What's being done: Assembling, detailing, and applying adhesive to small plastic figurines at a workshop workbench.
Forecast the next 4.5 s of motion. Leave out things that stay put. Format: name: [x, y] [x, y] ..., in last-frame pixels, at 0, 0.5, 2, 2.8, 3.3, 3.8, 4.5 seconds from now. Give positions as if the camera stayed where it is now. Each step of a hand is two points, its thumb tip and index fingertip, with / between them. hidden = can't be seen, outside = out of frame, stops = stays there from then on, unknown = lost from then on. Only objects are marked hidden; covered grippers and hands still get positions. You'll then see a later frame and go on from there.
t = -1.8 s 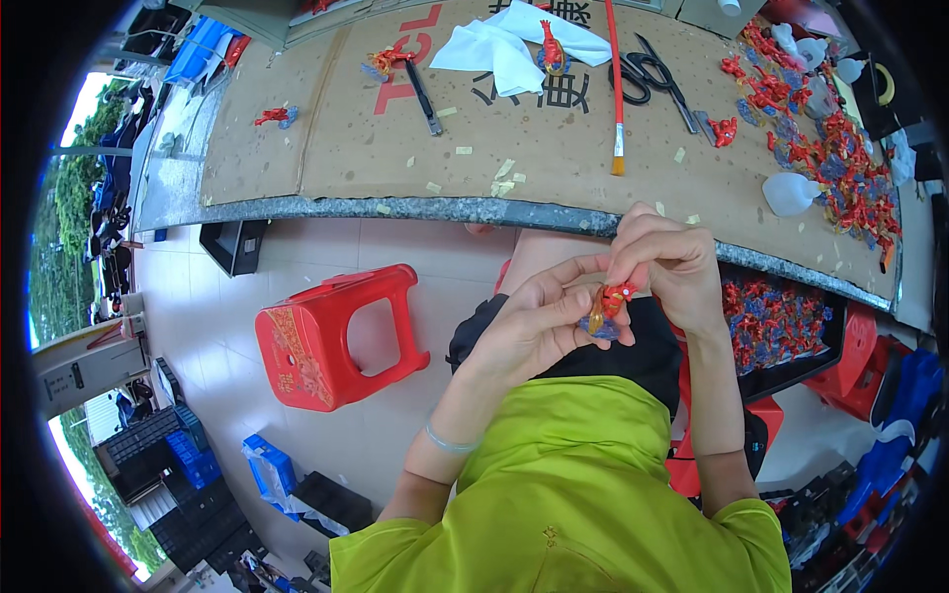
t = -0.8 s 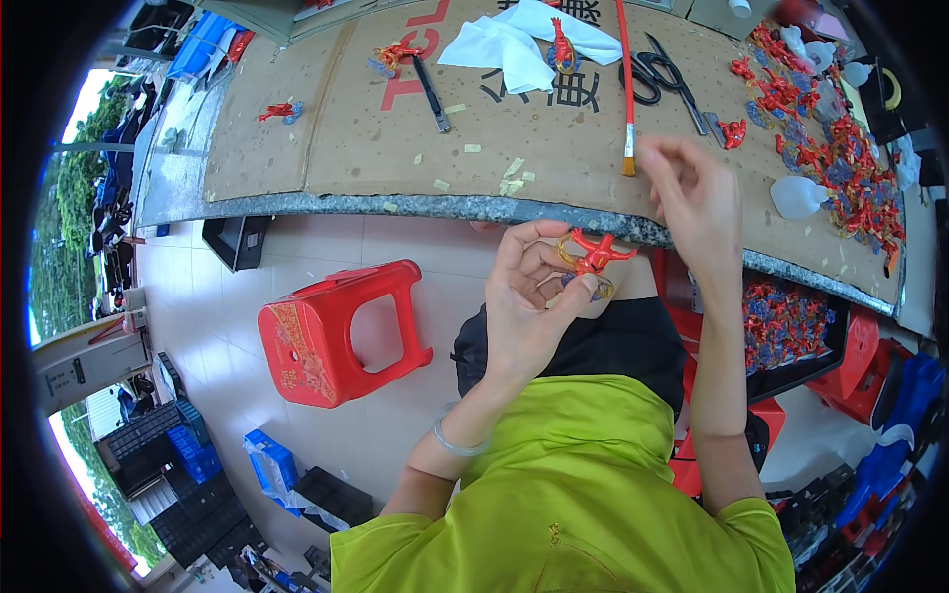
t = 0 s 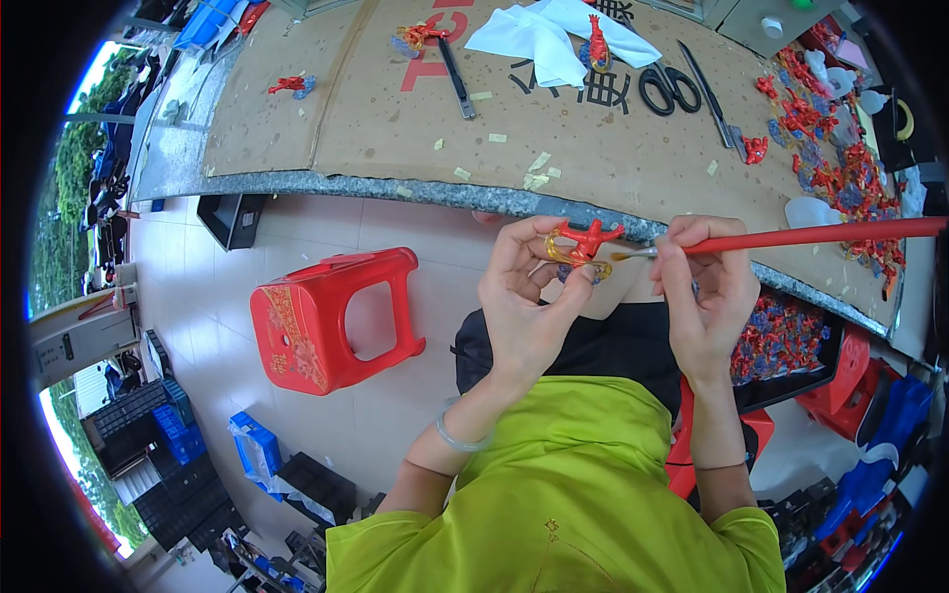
red figurine with gold ring and blue base: [583, 248] [592, 256] [626, 275] [630, 271] [628, 303] [585, 255] [588, 248]
red-handled paintbrush: [786, 237] [781, 275] [714, 128] [714, 128] [714, 128] [704, 125] [782, 251]
left hand: [590, 270]/[560, 220] [593, 276]/[568, 230] [613, 284]/[611, 235] [607, 277]/[619, 237] [613, 300]/[623, 267] [586, 269]/[578, 249] [599, 266]/[583, 231]
right hand: [673, 247]/[686, 236] [670, 266]/[693, 252] [659, 259]/[652, 253] [666, 257]/[656, 251] [637, 259]/[625, 252] [689, 160]/[709, 139] [746, 238]/[757, 226]

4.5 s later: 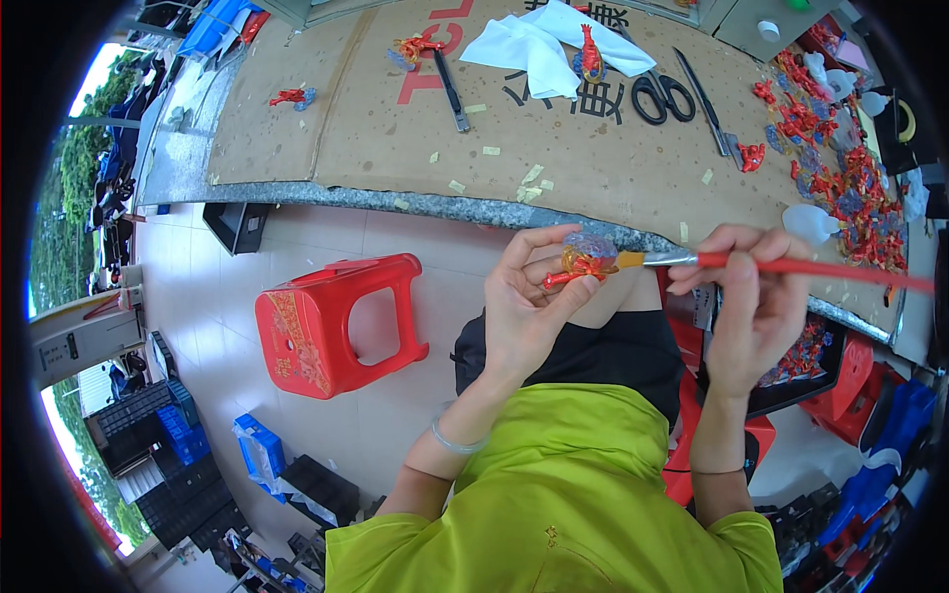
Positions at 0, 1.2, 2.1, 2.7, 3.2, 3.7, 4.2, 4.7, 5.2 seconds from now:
red figurine with gold ring and blue base: [583, 259] [583, 265] [631, 269] [621, 275] [617, 280] [615, 286] [621, 290] [626, 287] [624, 283]
red-handled paintbrush: [774, 265] [892, 340] [848, 305] [800, 326] [793, 352] [796, 373] [799, 405] [812, 353] [803, 316]
left hand: [593, 277]/[578, 242] [589, 279]/[593, 249] [620, 275]/[637, 255] [606, 284]/[617, 274] [600, 283]/[618, 270] [596, 283]/[624, 267] [608, 287]/[607, 258] [608, 290]/[602, 259] [609, 284]/[599, 254]
right hand: [739, 251]/[751, 239] [888, 333]/[889, 316] [810, 279]/[818, 270] [697, 298]/[703, 283] [692, 305]/[704, 292] [695, 321]/[711, 309] [707, 333]/[721, 321] [731, 328]/[732, 312] [746, 300]/[747, 280]

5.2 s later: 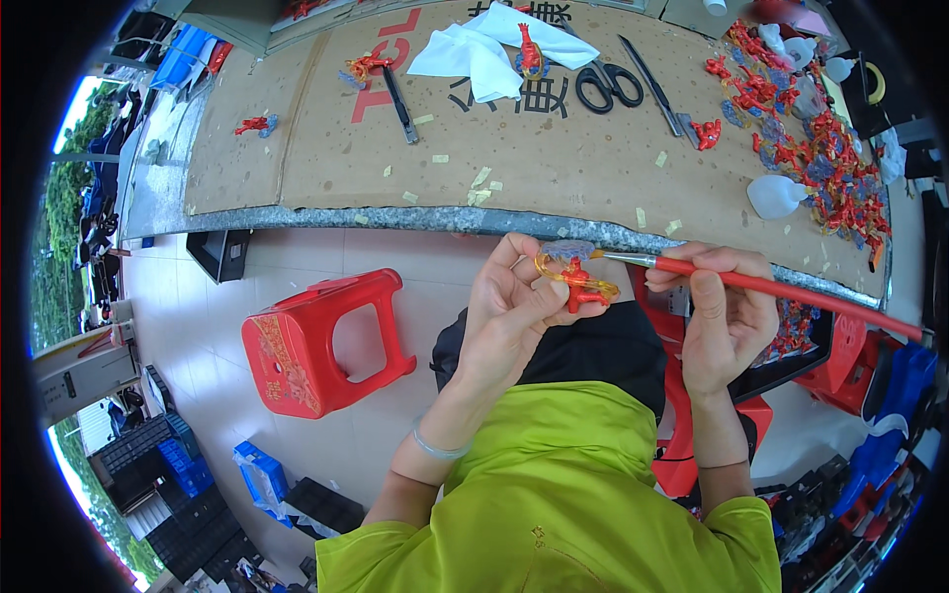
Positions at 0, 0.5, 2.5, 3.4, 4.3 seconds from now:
red figurine with gold ring and blue base: [575, 274] [568, 272] [584, 297] [574, 297] [578, 288]
red-handled paintbrush: [764, 286] [763, 283] [757, 188] [645, 117] [645, 117]
left hand: [559, 277]/[548, 248] [555, 280]/[539, 255] [570, 303]/[561, 275] [570, 304]/[557, 265] [573, 301]/[590, 286]
right hand: [702, 277]/[700, 256] [701, 284]/[704, 262] [677, 214]/[672, 218] [609, 280]/[603, 265] [615, 266]/[608, 263]

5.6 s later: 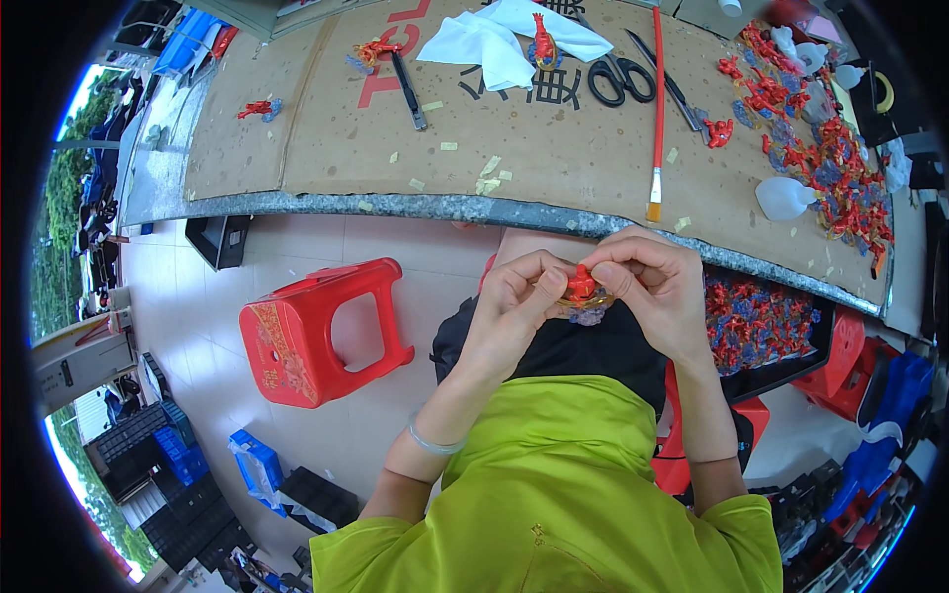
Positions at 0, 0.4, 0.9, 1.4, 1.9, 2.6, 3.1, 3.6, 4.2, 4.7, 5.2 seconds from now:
red figurine with gold ring and blue base: [583, 292] [599, 310] [582, 272] [584, 286] [586, 291] [587, 284] [582, 286] [573, 276] [571, 288] stops
white plastic glue bottle: [783, 199] [783, 199] [783, 199] [783, 199] [783, 199] [783, 199] [782, 197] [724, 281] [687, 309] [680, 313] [675, 326]
left hand: [557, 266]/[577, 280] [581, 290]/[606, 247] [583, 287]/[583, 246] [572, 282]/[582, 264] [571, 279]/[598, 276] [593, 296]/[583, 244] [583, 291]/[588, 260] [584, 279]/[590, 244] [583, 295]/[593, 255] [583, 295]/[596, 256] [582, 294]/[589, 246]
right hand: [597, 268]/[590, 262] [621, 286]/[617, 282] [613, 290]/[621, 270] [617, 288]/[627, 278] [618, 277]/[620, 270] [715, 256]/[757, 237] [760, 197]/[798, 192] [713, 300]/[736, 250] [674, 326]/[687, 286] [655, 328]/[680, 290] [641, 338]/[672, 299]

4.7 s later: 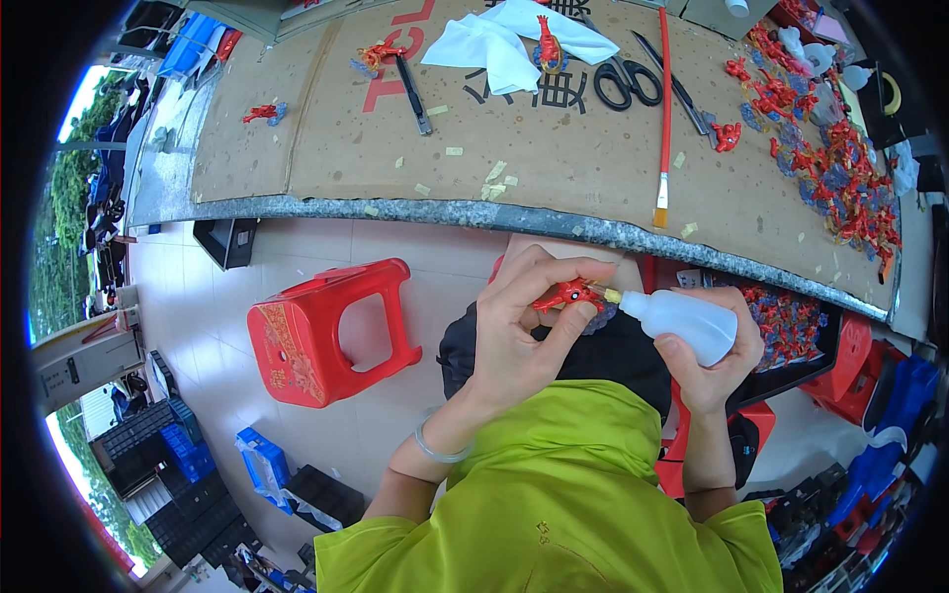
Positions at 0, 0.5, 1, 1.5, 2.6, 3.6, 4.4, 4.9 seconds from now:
red figurine with gold ring and blue base: [575, 296] [575, 291] [570, 286] [581, 287] [598, 310] [809, 322] hidden hidden
white plastic glue bottle: [685, 322] [679, 336] [747, 279] [762, 191] stops
left hand: [588, 302]/[600, 263] [587, 301]/[594, 254] [580, 294]/[573, 254] [584, 298]/[571, 253] [598, 314]/[593, 287] [619, 308]/[618, 251] outside outside
right hand: [660, 336]/[686, 298] [645, 346]/[677, 307] [740, 306]/[753, 250] [772, 210]/[797, 191] [625, 310]/[629, 301] [808, 338]/[800, 337] [625, 314]/[618, 293] [591, 277]/[581, 261]

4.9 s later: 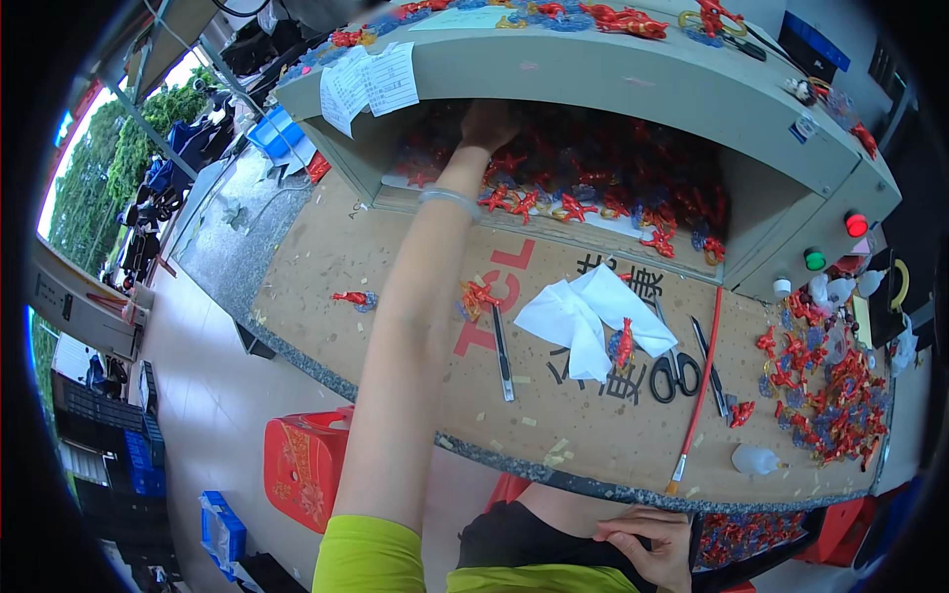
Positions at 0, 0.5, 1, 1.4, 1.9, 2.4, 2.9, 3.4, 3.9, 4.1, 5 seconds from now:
red-handled paintbrush: [703, 388] [703, 388] [703, 388] [703, 388] [703, 388] [703, 388] [703, 388] [703, 388] [740, 411] [771, 471] [708, 387]
red figurine with gold ring and blue base: hidden hidden [606, 510] [631, 494] [627, 464] [631, 467] stops
left hand: [525, 107]/[517, 87] [503, 100]/[493, 92] [604, 505]/[602, 480] [627, 503]/[630, 480] [625, 471]/[636, 453] [611, 449]/[632, 452] [606, 444]/[627, 453] [629, 476]/[641, 452] [631, 477]/[641, 471] stops
right hand: [616, 533]/[612, 524] [612, 541]/[607, 532] [637, 507]/[644, 483] [651, 493]/[654, 479] [651, 453]/[647, 444] [657, 452]/[652, 446] [655, 454]/[650, 447] [683, 443]/[702, 424] [724, 459]/[725, 444] [717, 473]/[733, 460] [707, 437]/[717, 413]

